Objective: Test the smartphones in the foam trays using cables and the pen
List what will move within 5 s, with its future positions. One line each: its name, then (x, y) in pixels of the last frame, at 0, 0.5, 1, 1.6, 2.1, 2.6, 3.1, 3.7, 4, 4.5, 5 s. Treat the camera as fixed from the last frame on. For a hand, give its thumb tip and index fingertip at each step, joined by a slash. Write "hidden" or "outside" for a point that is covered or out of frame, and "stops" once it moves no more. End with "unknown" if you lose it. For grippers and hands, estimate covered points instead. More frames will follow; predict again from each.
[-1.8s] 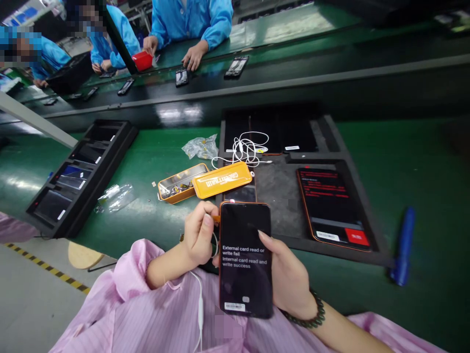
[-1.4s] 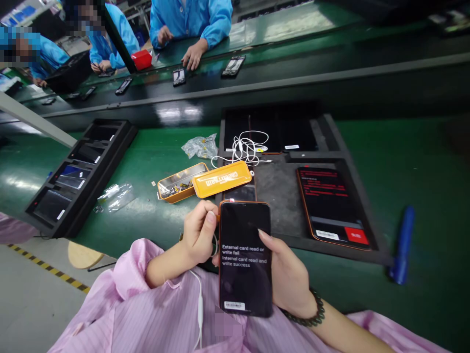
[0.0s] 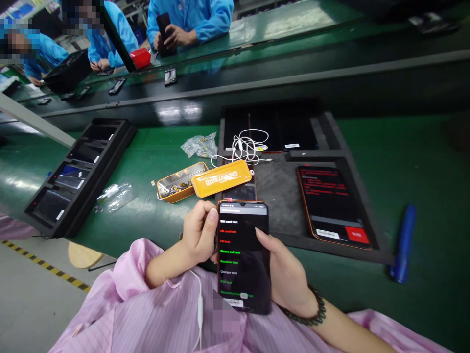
orange-edged smartphone: (244, 257) (244, 255) (243, 255) (236, 244) (226, 232) (226, 232) (227, 232) (231, 234) (219, 246) (255, 243) (295, 240)
SIM tray with orange edge: hidden hidden hidden hidden hidden hidden hidden hidden hidden (197, 202) (213, 231)
white earphone cable with inline remote: (200, 308) (199, 309) (200, 309) (199, 312) (197, 316) (197, 315) (197, 315) (203, 306) (192, 304) (183, 300) (183, 301)
left hand: (214, 211)/(217, 222) (213, 212)/(218, 220) (215, 212)/(218, 220) (206, 199)/(210, 209) (193, 194)/(199, 202) (192, 196)/(199, 203) (192, 199)/(200, 204) (187, 200)/(197, 200) (191, 192)/(196, 202) (186, 199)/(185, 208) (210, 244)/(190, 251)
right hand: (253, 227)/(225, 226) (257, 220)/(229, 214) (260, 219)/(235, 216) (246, 231)/(223, 215) (220, 261)/(220, 213) (218, 260)/(220, 215) (216, 255)/(221, 218) (225, 254)/(236, 212) (268, 265)/(216, 225) unknown

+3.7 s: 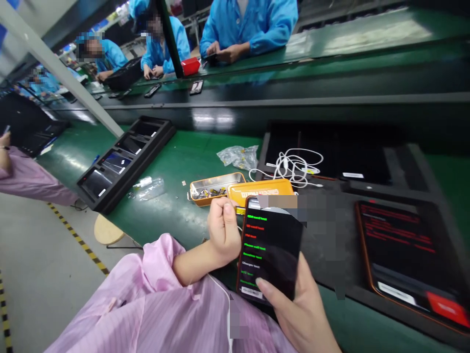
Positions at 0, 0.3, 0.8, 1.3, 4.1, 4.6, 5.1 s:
orange-edged smartphone: (269, 255) (262, 263) (310, 274) (372, 288) (297, 244) stops
SIM tray with orange edge: hidden hidden (240, 211) (252, 245) hidden hidden hidden
white earphone cable with inline remote: (229, 319) (219, 312) (215, 304) (210, 306) (200, 230) (199, 225) (198, 233)
left hand: (226, 207)/(233, 210) (233, 200)/(234, 211) (229, 205)/(225, 214) (247, 257)/(221, 259) (203, 201)/(198, 200) (191, 196)/(194, 202) (189, 197)/(195, 200)
right hand: (256, 273)/(271, 232) (317, 303)/(248, 240) unknown

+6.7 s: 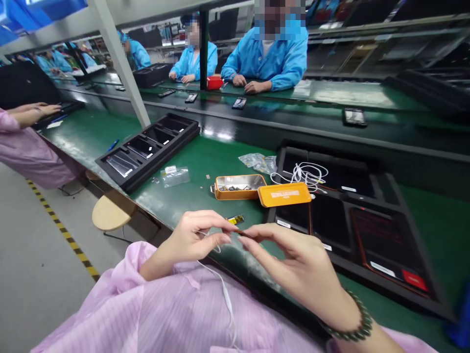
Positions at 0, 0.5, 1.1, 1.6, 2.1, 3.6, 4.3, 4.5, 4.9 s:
SIM tray with orange edge: (239, 232) (238, 247) (236, 242) (232, 222) (228, 215) (252, 232) (255, 232) (256, 235) (257, 236)
white earphone cable with inline remote: (228, 298) (222, 325) (221, 306) (222, 283) (225, 273) (242, 300) (244, 305) (244, 304) (249, 303)
left hand: (234, 237)/(237, 233) (234, 245)/(229, 248) (232, 240)/(230, 244) (231, 219)/(229, 224) (231, 213)/(230, 220) (244, 234)/(250, 235) (264, 238)/(253, 243) (257, 239)/(248, 252) (249, 237)/(249, 248)
right hand: (245, 237)/(244, 239) (234, 255)/(240, 252) (232, 252)/(234, 247) (242, 228)/(232, 227) (237, 225)/(222, 218) (250, 234)/(246, 231) (257, 230)/(254, 233) (258, 230)/(259, 238) (258, 229)/(258, 243)

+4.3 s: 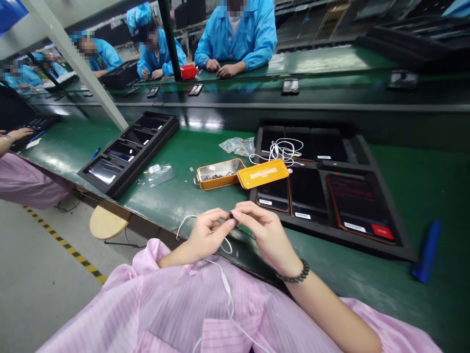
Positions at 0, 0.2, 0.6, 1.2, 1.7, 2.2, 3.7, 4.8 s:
SIM tray with yellow tape: (225, 208) (225, 208) (225, 208) (225, 208) (225, 208) (225, 208) (225, 208) (204, 211)
white earphone cable with inline remote: (226, 284) (226, 284) (230, 282) (236, 274) (238, 275) (237, 271) (241, 262) (185, 245)
left hand: (238, 220)/(233, 226) (233, 222)/(229, 235) (227, 221)/(229, 232) (232, 215)/(234, 226) (236, 218)/(236, 228) (238, 215)/(235, 227) (230, 204)/(236, 207) (178, 212)/(184, 212)
right hand: (231, 213)/(231, 217) (233, 214)/(235, 221) (229, 212)/(235, 226) (233, 214)/(232, 214) (238, 212)/(236, 220) (237, 211)/(235, 218) (247, 205)/(244, 215) (186, 181)/(200, 190)

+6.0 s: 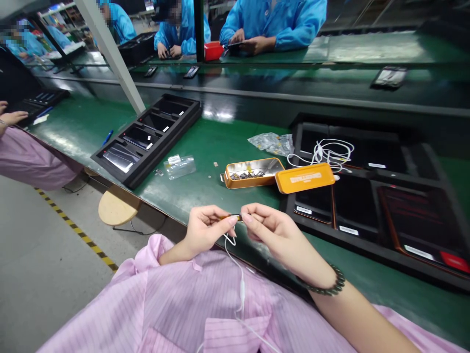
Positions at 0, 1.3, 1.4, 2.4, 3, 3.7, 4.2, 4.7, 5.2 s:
SIM tray with orange edge: (235, 215) (244, 215) (245, 215) (267, 212) (264, 210) (259, 203) (263, 206) (262, 218) (258, 225)
white earphone cable with inline remote: (242, 290) (255, 295) (255, 295) (283, 287) stops
left hand: (240, 219)/(230, 225) (247, 222)/(241, 225) (248, 223)/(242, 226) (274, 217)/(260, 220) (276, 211)/(257, 214) (257, 205)/(252, 194) (259, 208)/(259, 208) (263, 219)/(244, 225) (271, 232)/(242, 224)
right hand: (239, 215)/(239, 223) (249, 217)/(246, 218) (251, 216)/(247, 217) (281, 215)/(263, 218) (281, 209)/(266, 214) (277, 206)/(263, 211) (279, 203)/(267, 215) (274, 209)/(272, 226) (263, 231)/(257, 228)

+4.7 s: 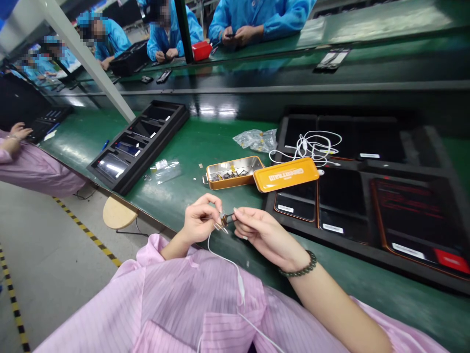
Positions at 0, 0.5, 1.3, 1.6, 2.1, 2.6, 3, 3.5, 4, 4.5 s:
SIM tray with orange edge: (228, 219) (222, 225) (225, 222) (224, 220) (220, 216) (209, 213) (201, 215) (211, 224) (229, 233) (245, 227)
small white SIM card: hidden hidden (229, 226) (228, 225) (222, 221) (230, 208) hidden hidden hidden hidden
white earphone cable with inline remote: (241, 284) (240, 284) (239, 283) (239, 283) (238, 282) (234, 290) (227, 292) (229, 296) (238, 299) (244, 295)
left hand: (226, 220)/(216, 225) (229, 232)/(216, 224) (238, 230)/(221, 218) (236, 231)/(220, 217) (230, 229)/(219, 214) (214, 195)/(211, 203) (200, 195)/(199, 205) (202, 222)/(199, 214) (188, 203)/(208, 217) (244, 226)/(240, 231)
right hand: (234, 209)/(240, 225) (225, 231)/(219, 228) (232, 223)/(232, 232) (230, 221)/(230, 226) (232, 227)/(222, 225) (231, 211)/(226, 210) (233, 201)/(237, 209) (209, 230)/(214, 217) (253, 233)/(231, 240) (276, 223)/(270, 197)

